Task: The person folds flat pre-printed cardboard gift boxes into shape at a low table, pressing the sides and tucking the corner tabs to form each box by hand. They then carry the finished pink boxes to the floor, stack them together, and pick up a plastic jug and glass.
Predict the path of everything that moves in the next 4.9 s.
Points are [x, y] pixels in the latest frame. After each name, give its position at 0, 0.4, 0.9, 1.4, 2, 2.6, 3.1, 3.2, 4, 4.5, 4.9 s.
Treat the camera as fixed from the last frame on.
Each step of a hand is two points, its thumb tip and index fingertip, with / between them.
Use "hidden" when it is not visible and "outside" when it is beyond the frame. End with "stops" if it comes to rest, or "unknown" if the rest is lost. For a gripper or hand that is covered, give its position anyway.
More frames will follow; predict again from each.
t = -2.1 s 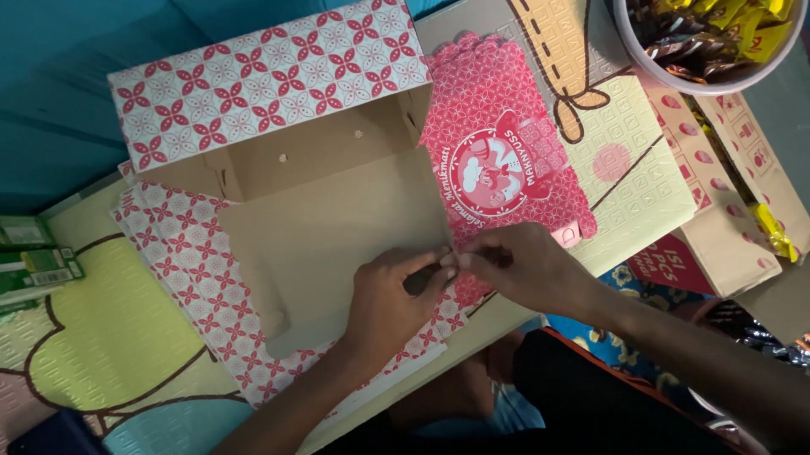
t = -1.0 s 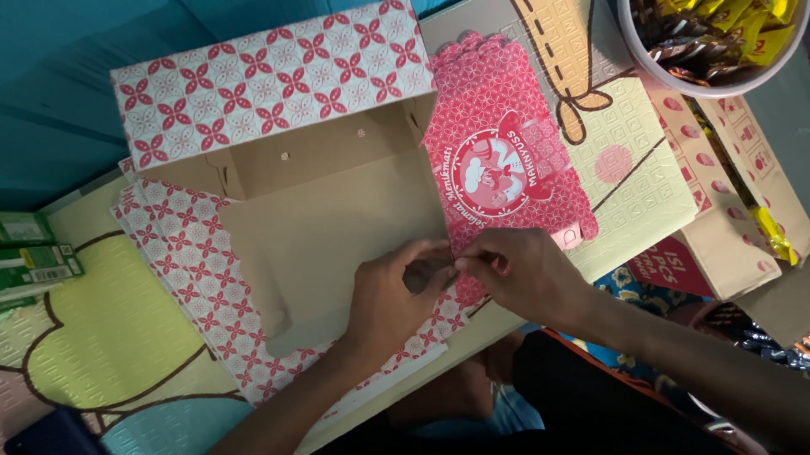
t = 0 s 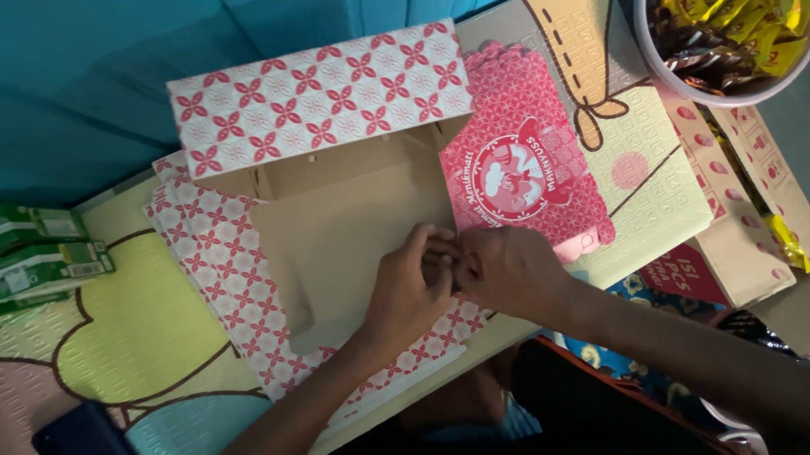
pink patterned cardboard gift box: [337, 181] [344, 180] [348, 177] [361, 168] [397, 185] [341, 217] [326, 229] [327, 229] [327, 229] [330, 226] [323, 236]
left hand: [447, 262]/[452, 239] [449, 264]/[455, 239] [448, 259]/[455, 236] [471, 289]/[479, 259] [475, 294]/[483, 273] [475, 269]/[467, 238] [463, 276]/[464, 261] [461, 277]/[465, 260] [458, 273]/[472, 266] [487, 273]/[474, 250] [472, 254]/[468, 252]
right hand: [465, 266]/[485, 266] [465, 258]/[487, 262] [468, 260]/[493, 270] [504, 207]/[502, 186] [499, 103]/[478, 95] [468, 135]/[453, 115] [506, 248]/[497, 206] [509, 251]/[496, 210] [500, 237]/[488, 219] [485, 241]/[473, 219] [490, 246]/[481, 228]

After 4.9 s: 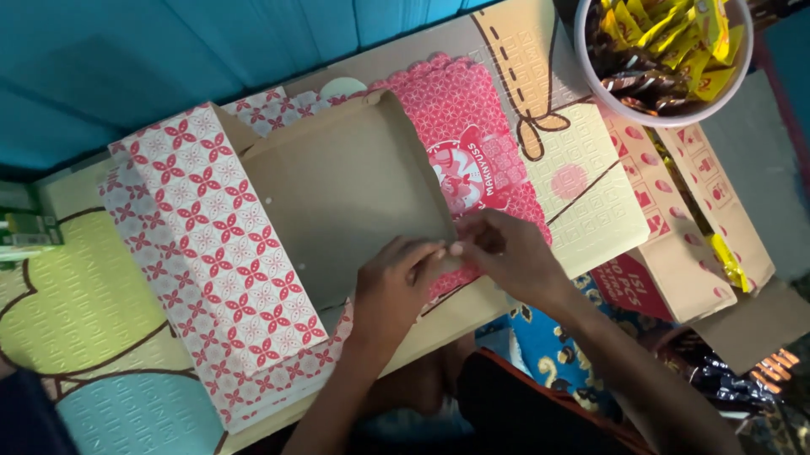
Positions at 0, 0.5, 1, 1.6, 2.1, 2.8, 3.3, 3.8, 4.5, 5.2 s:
pink patterned cardboard gift box: [301, 227] [292, 226] [286, 229] [288, 231] [287, 231] [286, 233] [287, 233] [285, 234] [284, 237] [282, 240]
left hand: [444, 252]/[441, 250] [446, 249]/[449, 243] [445, 255]/[450, 241] [442, 256]/[453, 242] [442, 257]/[453, 247] [439, 273]/[448, 250] [443, 275]/[445, 251] [439, 275]/[442, 255] [435, 268]/[438, 264] [445, 263]/[442, 263]
right hand: [464, 248]/[457, 231] [467, 271]/[460, 267] [460, 267]/[456, 265] [455, 260]/[456, 270] [452, 260]/[453, 271] [455, 263]/[448, 272] [475, 266]/[475, 225] [468, 261]/[456, 247] [468, 257]/[456, 244] [464, 249]/[444, 246]

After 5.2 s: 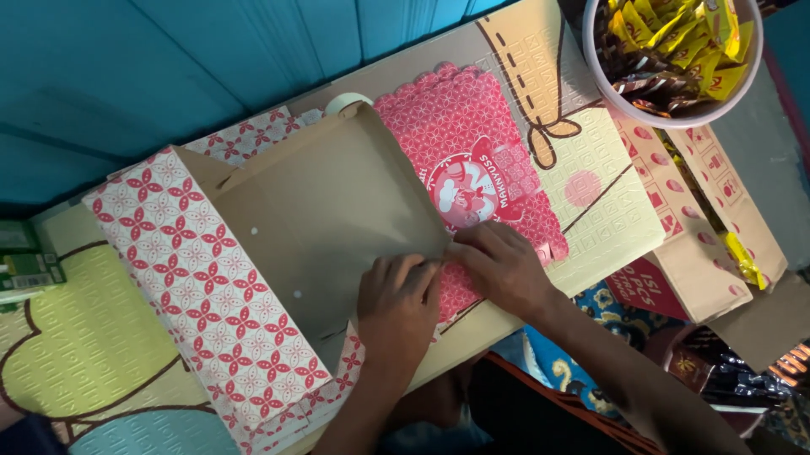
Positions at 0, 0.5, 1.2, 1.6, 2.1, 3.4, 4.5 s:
pink patterned cardboard gift box: [278, 250] [289, 241] [295, 237] [312, 239] [346, 215] [422, 193] [409, 163]
left hand: [442, 266]/[439, 266] [445, 264]/[442, 261] [472, 322]/[427, 276] [468, 320]/[430, 266] [473, 402]/[459, 373] [305, 184]/[278, 143] [287, 176]/[290, 156]
right hand: [460, 251]/[440, 249] [460, 251]/[445, 250] [453, 255]/[451, 241] [451, 258]/[458, 240] [489, 221]/[481, 207] [502, 152]/[523, 171] [507, 103]/[483, 114]

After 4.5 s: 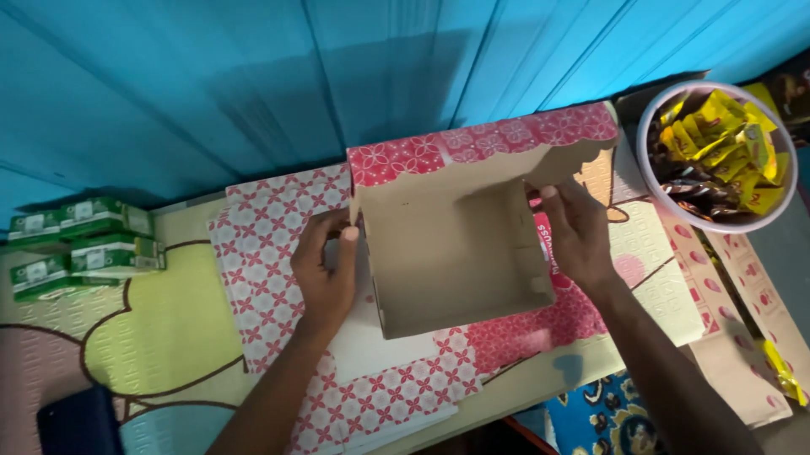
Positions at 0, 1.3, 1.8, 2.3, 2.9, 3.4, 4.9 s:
pink patterned cardboard gift box: [456, 227] [462, 241] [455, 244] [446, 241] [437, 196] [443, 194] [450, 193]
left hand: [350, 228]/[354, 210] [348, 228]/[349, 212] [348, 227]/[352, 207] [355, 248]/[350, 212] [350, 279]/[344, 200] [376, 254]/[341, 214] [375, 252]/[373, 227]
right hand: [549, 186]/[525, 191] [510, 213]/[531, 209] [516, 212]/[509, 164] [556, 216]/[539, 211] [554, 225]/[540, 186] [524, 254]/[537, 214] [529, 241]/[540, 211]

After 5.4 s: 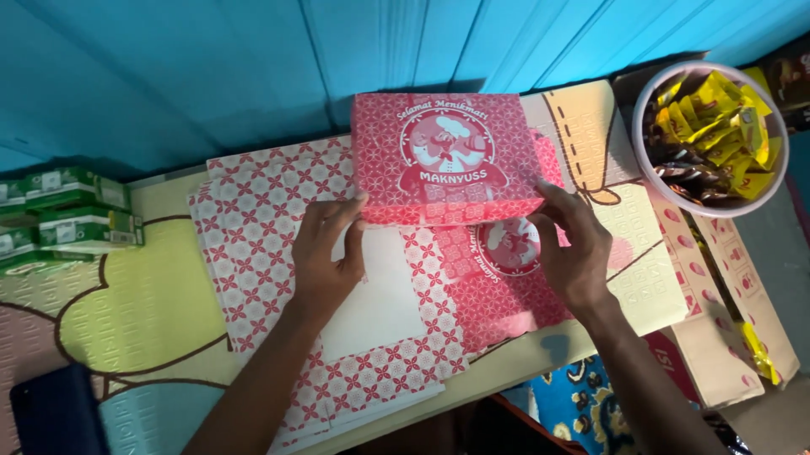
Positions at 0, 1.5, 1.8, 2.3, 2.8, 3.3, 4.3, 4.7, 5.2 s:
pink patterned cardboard gift box: [445, 157] [433, 159] [432, 159] [433, 157] [437, 156] [440, 156] [438, 161] [440, 174] [439, 172]
left hand: [362, 219]/[365, 197] [377, 228]/[363, 207] [388, 232]/[369, 189] [393, 226]/[396, 190] [393, 222]/[396, 188] [398, 224]/[399, 190] [397, 230]/[398, 196] [381, 221]/[362, 182] [380, 219]/[353, 161]
right hand: [534, 209]/[541, 181] [518, 225]/[514, 201] [502, 228]/[525, 169] [460, 223]/[466, 177] [463, 217]/[470, 175] [465, 220]/[473, 178] [504, 232]/[478, 185] [511, 206]/[545, 144] [517, 211]/[518, 156]

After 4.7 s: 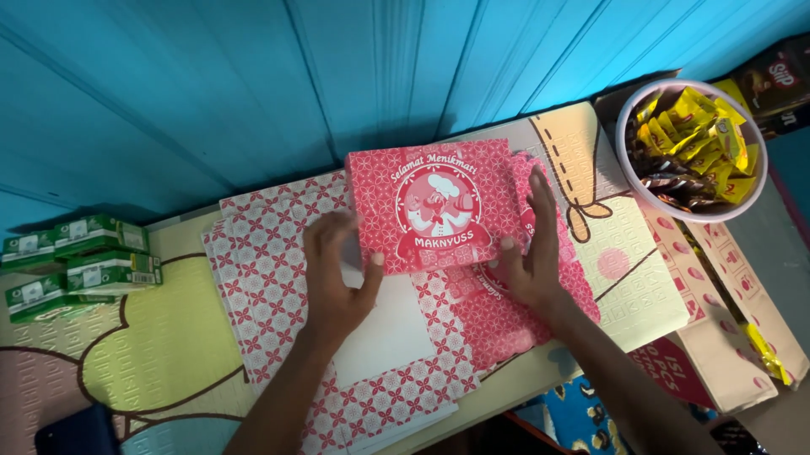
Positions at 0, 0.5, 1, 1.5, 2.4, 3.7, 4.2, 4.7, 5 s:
pink patterned cardboard gift box: [435, 206] [435, 204] [437, 207] [443, 208] [431, 217] hidden outside outside outside
left hand: [382, 252]/[363, 217] [381, 250]/[354, 197] [382, 261]/[351, 199] [392, 270]/[352, 199] [381, 296]/[327, 222] outside outside outside outside
right hand: [504, 233]/[531, 174] [511, 237]/[510, 185] [501, 246]/[516, 178] [488, 249]/[528, 187] [476, 264]/[521, 196] unknown

